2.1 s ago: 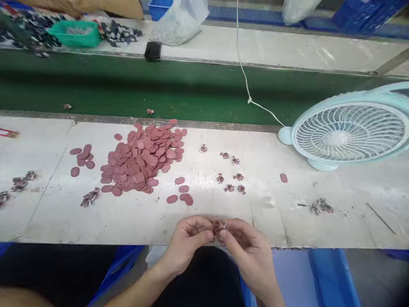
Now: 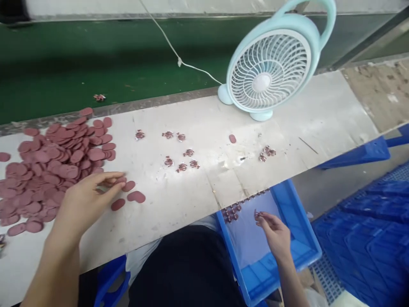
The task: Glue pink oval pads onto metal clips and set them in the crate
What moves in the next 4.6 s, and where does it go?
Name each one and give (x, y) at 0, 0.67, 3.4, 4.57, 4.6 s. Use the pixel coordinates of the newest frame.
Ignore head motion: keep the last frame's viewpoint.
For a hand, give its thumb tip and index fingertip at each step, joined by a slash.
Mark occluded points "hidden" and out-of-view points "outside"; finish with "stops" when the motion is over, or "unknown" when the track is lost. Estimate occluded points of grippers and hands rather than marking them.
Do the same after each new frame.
metal clip with pink pad: (258, 217) (239, 214) hidden hidden hidden
clear glue bottle: (231, 162) (231, 162) hidden (191, 185) (185, 188)
pink oval pad: (120, 180) (108, 188) (78, 228) (140, 216) (142, 216)
metal clip: (99, 97) (99, 97) (127, 120) (170, 148) (170, 148)
left hand: (126, 182)/(123, 177) (114, 188)/(108, 175) (105, 224)/(125, 207) (154, 215)/(158, 202) (155, 215)/(159, 202)
right hand: (258, 216)/(259, 214) (240, 216)/(242, 214) (122, 122)/(123, 124) (211, 178)/(196, 178) (205, 183)/(192, 181)

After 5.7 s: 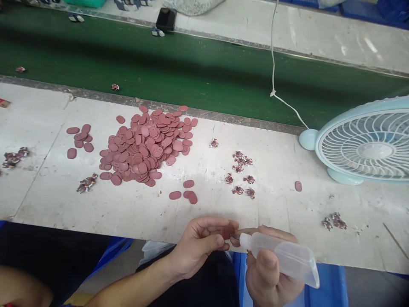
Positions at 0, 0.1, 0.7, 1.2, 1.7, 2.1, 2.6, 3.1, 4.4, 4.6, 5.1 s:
clear glue bottle: (281, 256) (282, 256) (286, 260) (293, 214) stops
pink oval pad: (228, 231) (227, 231) (227, 232) (215, 224) (209, 219) (216, 226) (223, 233) (222, 235) (227, 241) (232, 243) (294, 275)
metal clip: (251, 193) (251, 193) (251, 193) (251, 193) (254, 197) (249, 243) (231, 234) (229, 231) (234, 240) (239, 241) (300, 279)
left hand: (225, 238)/(228, 222) (225, 239)/(228, 223) (223, 240)/(227, 223) (213, 227)/(214, 216) (205, 221)/(207, 212) (215, 228)/(216, 218) (221, 246)/(219, 231) (223, 245)/(222, 245) (226, 253)/(227, 250) (219, 244)/(223, 238) (193, 185)/(194, 179)
right hand: (260, 243)/(261, 231) (262, 244)/(262, 230) (270, 250)/(267, 234) (312, 213)/(295, 203) (251, 198)/(250, 195) (246, 255)/(245, 233) (232, 240)/(233, 229) (230, 239)/(229, 229) (236, 249)/(238, 236) (241, 250)/(243, 237) (298, 285)/(303, 278)

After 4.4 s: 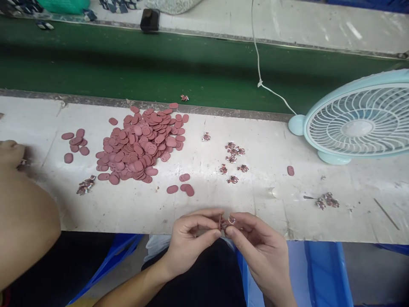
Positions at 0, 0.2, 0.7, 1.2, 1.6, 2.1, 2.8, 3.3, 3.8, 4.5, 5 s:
clear glue bottle: (283, 194) (283, 194) (283, 194) (283, 194) (283, 194) (283, 194) (283, 194) (283, 194) (283, 194) (273, 211) (264, 231)
pink oval pad: (221, 223) (227, 225) (292, 254) (270, 248) (268, 246) hidden hidden hidden hidden hidden hidden
pink oval pad: (185, 177) (185, 177) (184, 174) (190, 191) (194, 193) (185, 201) (188, 219) (188, 218) (192, 214) (212, 215) (214, 217)
metal clip: (228, 222) (236, 224) (307, 259) (278, 255) (275, 251) hidden hidden hidden hidden hidden hidden
metal clip: (231, 159) (231, 159) (231, 159) (231, 159) (231, 159) (231, 159) (231, 159) (230, 157) (227, 176) stops
metal clip: (185, 97) (185, 97) (185, 97) (185, 97) (185, 97) (185, 97) (234, 101) (230, 138) stops
left hand: (221, 234)/(222, 230) (215, 227)/(218, 220) (189, 177)/(189, 172) (199, 195)/(198, 190) (195, 196)/(197, 183) (187, 206)/(187, 193) (193, 228)/(199, 214) (193, 226)/(197, 212) (190, 219)/(195, 208) (208, 218)/(213, 206) (210, 222)/(216, 208)
right hand: (230, 229)/(231, 217) (235, 230)/(237, 218) (296, 262)/(301, 256) (270, 246)/(271, 245) (267, 244)/(269, 243) (286, 249)/(286, 250) (225, 95)/(230, 91) (232, 153)/(230, 148) (249, 207)/(242, 197) (287, 212)/(262, 201) (249, 227)/(250, 212)

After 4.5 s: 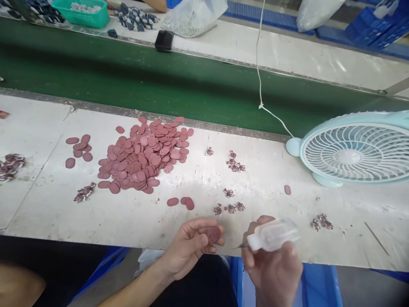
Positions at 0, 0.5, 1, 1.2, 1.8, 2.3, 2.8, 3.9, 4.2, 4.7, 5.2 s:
clear glue bottle: (273, 235) (267, 257) (268, 259) (268, 260) (270, 265) (284, 219) stops
pink oval pad: (213, 234) (215, 236) (216, 237) (216, 236) (216, 238) (207, 229) (204, 231) (215, 240) (216, 238) (219, 240) (291, 280)
metal clip: (240, 206) (240, 206) (240, 206) (240, 206) (240, 206) (240, 206) (239, 209) (221, 238) (222, 236) (225, 236) (301, 284)
left hand: (209, 238)/(214, 225) (212, 242)/(218, 227) (213, 242)/(218, 228) (213, 241)/(218, 227) (213, 241)/(218, 228) (202, 231)/(204, 224) (200, 232)/(202, 224) (214, 245)/(214, 248) (215, 242)/(214, 246) (215, 247)/(215, 240) (192, 213)/(197, 205)
right hand: (287, 238)/(263, 224) (251, 251)/(252, 235) (253, 252)/(253, 237) (253, 253)/(254, 237) (255, 258)/(256, 240) (300, 219)/(284, 209) (244, 211)/(239, 206) (222, 245)/(220, 238) (222, 242)/(221, 235) (226, 240)/(226, 235) (303, 288)/(302, 282)

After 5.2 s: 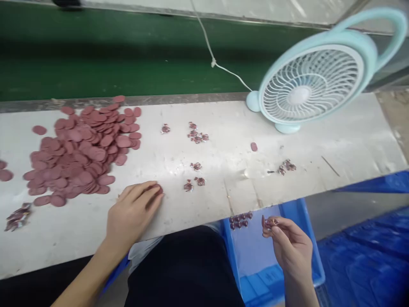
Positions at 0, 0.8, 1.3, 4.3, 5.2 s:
clear glue bottle: (252, 173) (252, 173) (252, 173) (247, 221) (249, 183)
pink oval pad: (264, 223) (258, 218) (261, 215) hidden hidden
pink oval pad: (156, 193) (163, 204) (160, 201) (187, 219) (177, 217)
left hand: (161, 197)/(163, 188) (163, 204)/(162, 196) (158, 203)/(159, 194) (189, 222)/(192, 209) (180, 222)/(181, 208)
right hand: (273, 226)/(273, 222) (255, 216)/(257, 214) (262, 213)/(264, 212) (228, 220)/(227, 206) (262, 177)/(247, 171)

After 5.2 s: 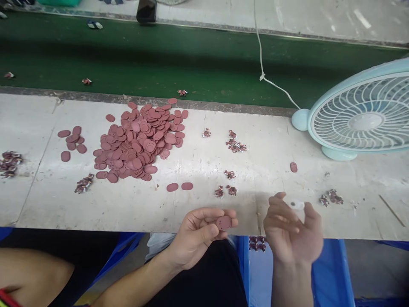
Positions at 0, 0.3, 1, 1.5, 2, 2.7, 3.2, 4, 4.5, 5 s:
pink oval pad: (223, 223) (211, 210) (176, 195) (203, 203) (210, 214) (238, 219) (312, 261) (270, 253) hidden hidden
pink oval pad: (187, 186) (187, 186) (187, 186) (187, 186) (187, 186) (187, 186) (185, 184) (190, 196) (185, 195) (221, 222)
metal clip: (182, 92) (182, 92) (192, 91) (211, 207) (214, 213) (248, 220) (319, 266) (273, 257) hidden hidden
left hand: (221, 227)/(223, 214) (208, 215)/(210, 203) (170, 194)/(177, 188) (202, 210)/(205, 197) (211, 219)/(208, 218) (207, 211)/(207, 205) (190, 190)/(194, 183) (195, 195)/(193, 190) (190, 195)/(189, 184) (219, 223)/(222, 212)
right hand: (308, 203)/(289, 192) (325, 208)/(304, 202) (182, 80)/(189, 77) (216, 209)/(215, 208) (214, 212)/(214, 215) (251, 219)/(247, 216) (321, 265)/(315, 261) (268, 249)/(270, 247) (293, 250)/(291, 251) (310, 195)/(296, 190)

